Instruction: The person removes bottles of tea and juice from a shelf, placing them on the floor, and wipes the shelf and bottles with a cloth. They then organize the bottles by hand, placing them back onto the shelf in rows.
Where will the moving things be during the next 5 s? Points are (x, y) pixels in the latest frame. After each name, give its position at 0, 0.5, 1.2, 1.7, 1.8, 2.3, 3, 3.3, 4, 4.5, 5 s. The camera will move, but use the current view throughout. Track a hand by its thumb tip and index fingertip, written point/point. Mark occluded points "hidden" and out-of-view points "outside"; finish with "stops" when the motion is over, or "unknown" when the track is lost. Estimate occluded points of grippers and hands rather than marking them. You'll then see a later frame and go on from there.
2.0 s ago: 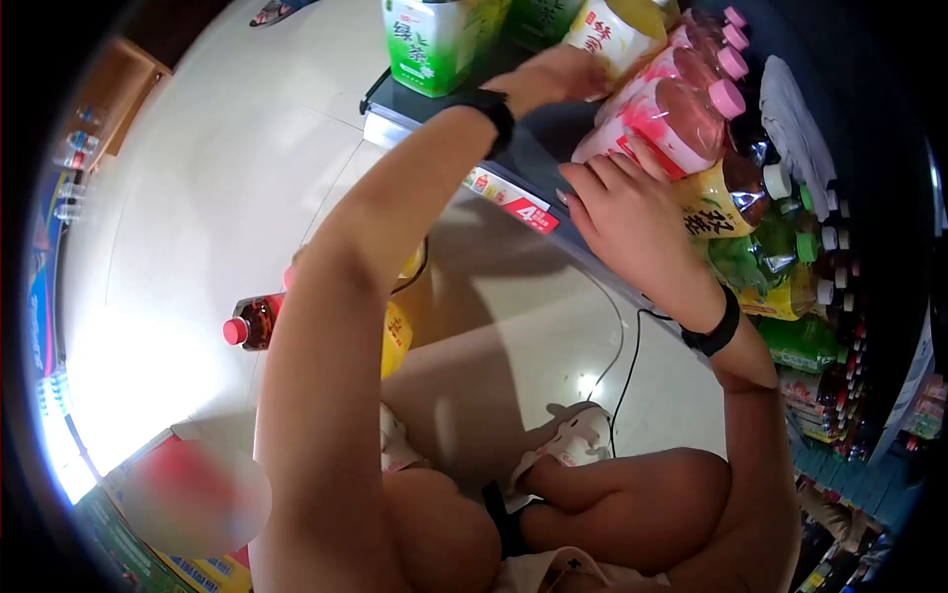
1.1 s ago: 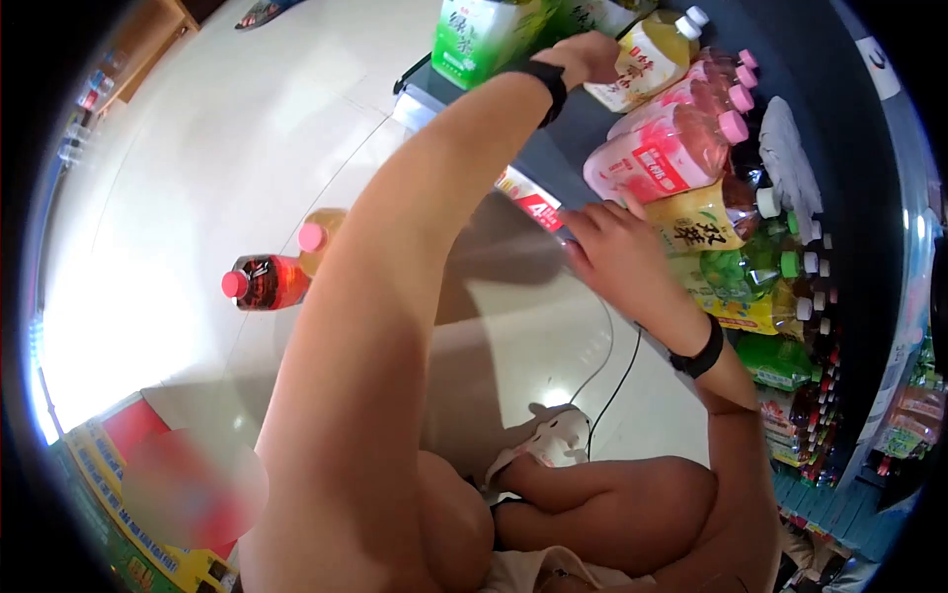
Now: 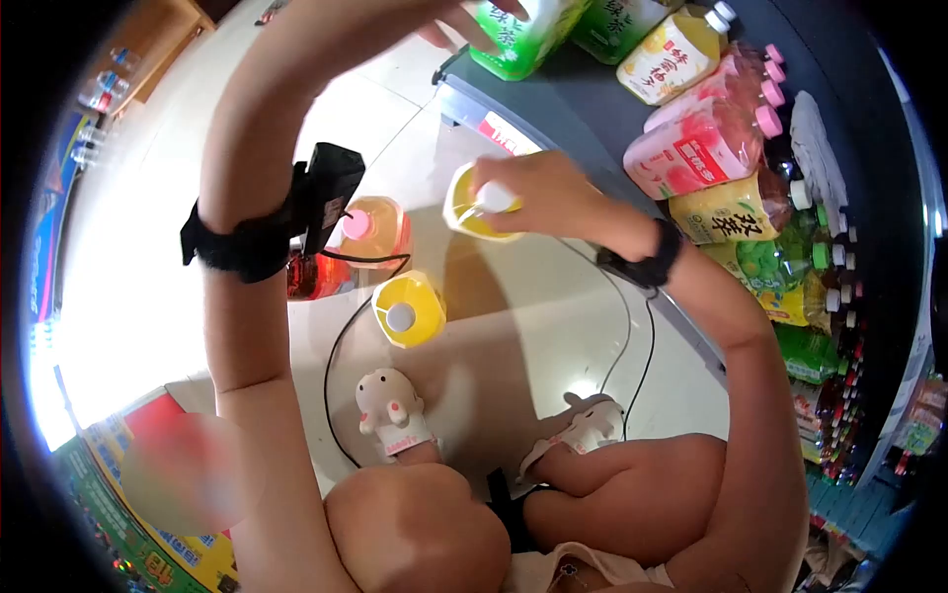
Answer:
yellow honey pomelo drink bottle: (483, 202) (634, 102) (659, 79) (633, 104) (633, 104) (633, 104) hidden hidden hidden hidden hidden
yellow honey pomelo drink bottle: (409, 308) (409, 308) (409, 308) (409, 308) (409, 308) (466, 288) (638, 117) (633, 111) (639, 106) (615, 72) (634, 114)
left hand: outside (599, 100)/(600, 61) (651, 127)/(605, 71) (564, 42)/outside (505, 10)/outside (475, 24)/(501, 12) (606, 155)/(599, 81) (603, 150)/(599, 77) (597, 128)/(591, 99) (585, 144)/(582, 117) (578, 148)/(577, 114)
right hand: (490, 207)/(488, 179) (671, 91)/(681, 62) (709, 65)/(698, 40) (525, 246)/(524, 233) (465, 308)/(454, 296) (461, 287)/(471, 262) (687, 75)/(708, 82) (675, 63)/(688, 58) (679, 59)/(697, 53) (700, 253)/(717, 220) (629, 518)/(633, 511)

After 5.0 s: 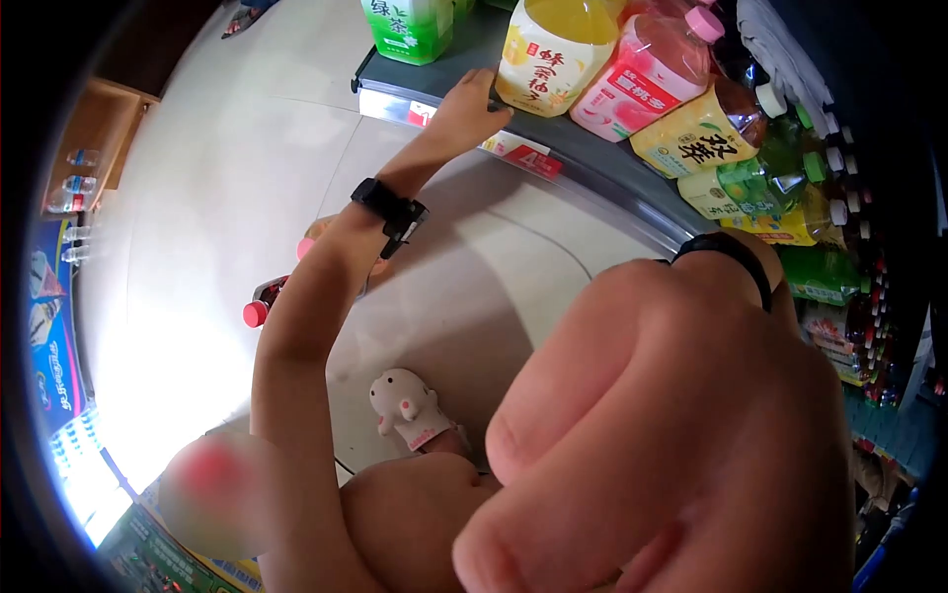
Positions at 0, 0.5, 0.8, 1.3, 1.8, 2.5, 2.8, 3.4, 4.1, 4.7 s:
pink peach drink bottle: (318, 237) (318, 237) (318, 237) (318, 237) (318, 237) (383, 266) (395, 248) (402, 274) (345, 220) (298, 299)
left hand: (508, 110)/(499, 75) (509, 112)/(497, 79) (509, 111)/(498, 82) (489, 108)/(488, 78) (305, 242)/(300, 204) (388, 230)/(382, 235) (435, 238)/(430, 225) (419, 225)/(415, 238) (413, 231)/(412, 236) (400, 247)/(392, 246)
right hand: (524, 532)/(507, 531) (528, 541)/(512, 538) (469, 505)/(453, 495) (415, 350)/(405, 327) (368, 235)/(340, 214) (423, 190)/(395, 154) outside (670, 23)/(690, 31) (680, 20)/(690, 8) (369, 197)/(367, 187)

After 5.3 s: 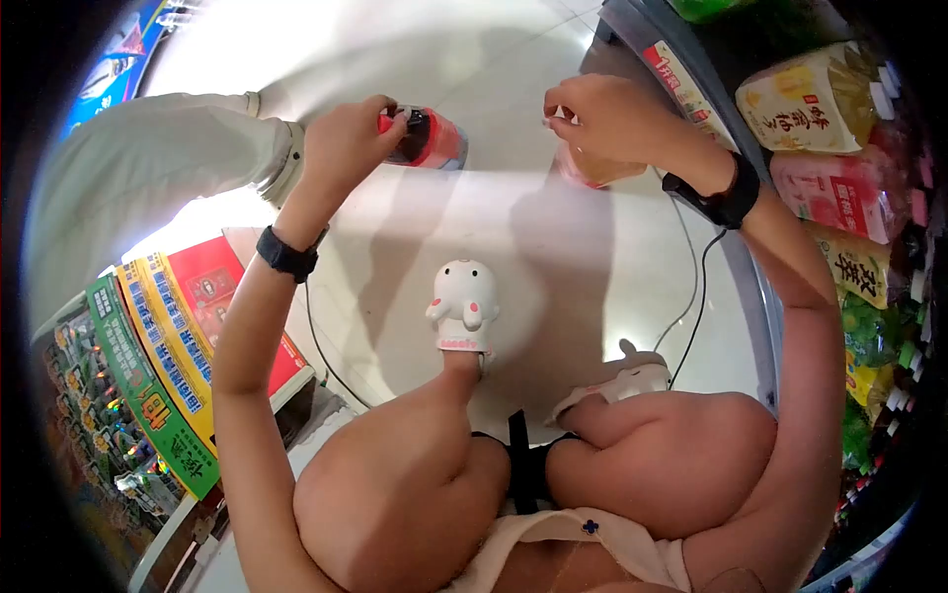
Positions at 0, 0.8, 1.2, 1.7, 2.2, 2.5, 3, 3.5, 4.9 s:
pink peach drink bottle: (598, 160) (598, 161) (627, 136) (800, 69) (821, 18) hidden hidden (783, 24) hidden
red iced tea bottle: (422, 139) (318, 205) (470, 259) (414, 229) (450, 216) (440, 205) (447, 213) (459, 206) (764, 46)
left hand: (407, 115)/(388, 114) (237, 61)/(269, 22) (434, 223)/(451, 176) (400, 200)/(417, 153) (442, 198)/(461, 166) (429, 192)/(445, 166) (438, 206)/(432, 200) (455, 215)/(450, 209) unknown
right hand: (553, 119)/(554, 108) (609, 167)/(618, 125) (633, 98)/(653, 82) unknown

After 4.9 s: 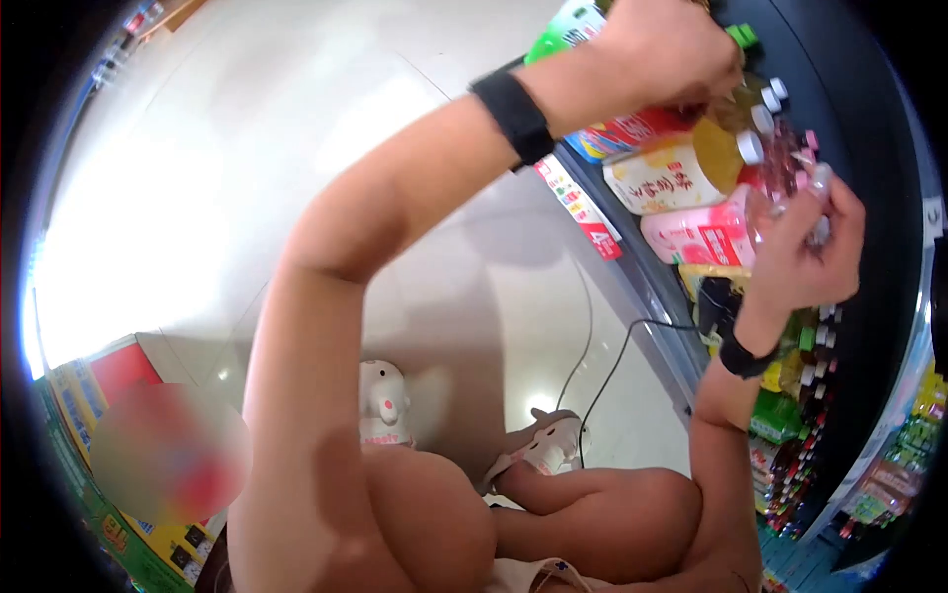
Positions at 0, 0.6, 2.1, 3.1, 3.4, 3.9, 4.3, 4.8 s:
pink peach drink bottle: hidden (682, 49) (698, 41) (704, 57) stops
red iced tea bottle: (630, 133) (630, 95) (640, 91) stops
left hand: (712, 72)/(688, 59) (601, 155)/(602, 102) (617, 142)/(588, 79) outside/(584, 6) outside/(580, 5) (529, 59)/(527, 49) (538, 298)/(543, 290) (552, 351)/(530, 340)
right hand: (807, 157)/(811, 150) (698, 40)/(715, 42) (705, 28)/(731, 46) (685, 117)/(724, 58) (683, 113)/(725, 61) (539, 253)/(517, 216) (484, 371)/(486, 368) (518, 363)/(528, 366)

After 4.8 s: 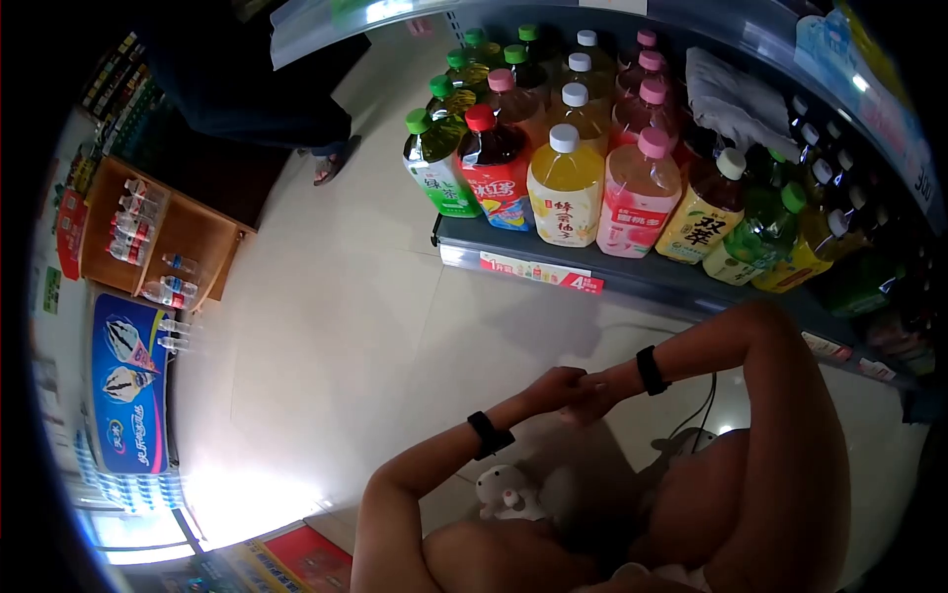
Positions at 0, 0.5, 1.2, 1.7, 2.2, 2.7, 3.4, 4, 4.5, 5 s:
pink peach drink bottle: (514, 104) (514, 104) (514, 104) (514, 104) (509, 102) (510, 89) (460, 68) (435, 102) (495, 100) (499, 105)
left hand: (598, 390)/(585, 391) (596, 387)/(583, 385) (567, 359)/(570, 347) (496, 83)/(496, 62) (526, 93)/(504, 83) (500, 50)/(485, 43) (383, 19)/(369, 20) (341, 80)/(339, 78) (462, 63)/(431, 59) (457, 72)/(430, 67)
right hand: (582, 414)/(592, 411) (578, 409)/(592, 407) (578, 412)/(575, 406) (554, 401)/(555, 398) (548, 401)/(549, 398) (521, 367)/(524, 362) (523, 364)/(528, 359) (509, 318)/(515, 309) (504, 251)/(497, 235) (508, 249)/(489, 227)

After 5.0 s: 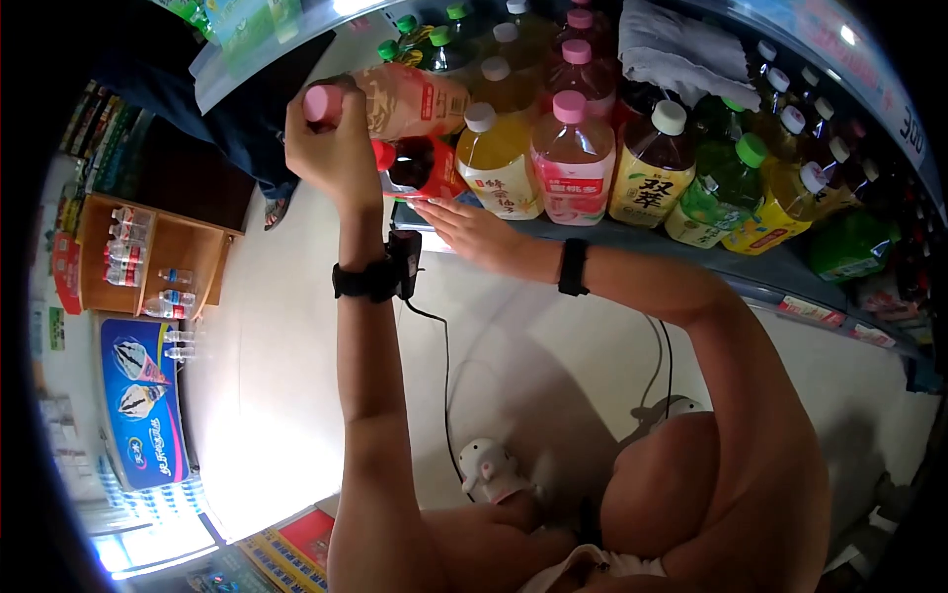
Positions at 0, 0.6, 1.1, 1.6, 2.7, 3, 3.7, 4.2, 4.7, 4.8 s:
pink peach drink bottle: (397, 102) (396, 103) (346, 170) (349, 360) (369, 317) (369, 317) (381, 319) (392, 324) (407, 316) (409, 317)
grey cloth: (681, 53) (681, 53) (681, 53) (681, 53) (704, 46) (790, 31) (753, 129) (753, 129) (753, 129) hidden
yellow-label lemon tea bottle: (652, 170) (652, 170) (652, 170) (652, 170) (652, 170) (652, 170) (649, 173) (647, 180) (648, 186) (666, 203)
left hand: (346, 84)/(325, 84) (328, 87)/(308, 85) (199, 156)/(190, 153) (248, 360)/(232, 336) (311, 300)/(291, 291) (312, 294)/(297, 291) (332, 296)/(312, 292) (339, 298)/(319, 293) (356, 292)/(338, 287) (362, 291)/(345, 286)
right hand: (450, 231)/(428, 212) (458, 227)/(437, 209) (464, 211)/(448, 195) (458, 218)/(445, 207) (730, 43)/(732, 15) (807, 37)/(824, 21) (647, 113)/(659, 96) (640, 118)/(666, 116) (659, 144)/(675, 132) (680, 151)/(700, 136)

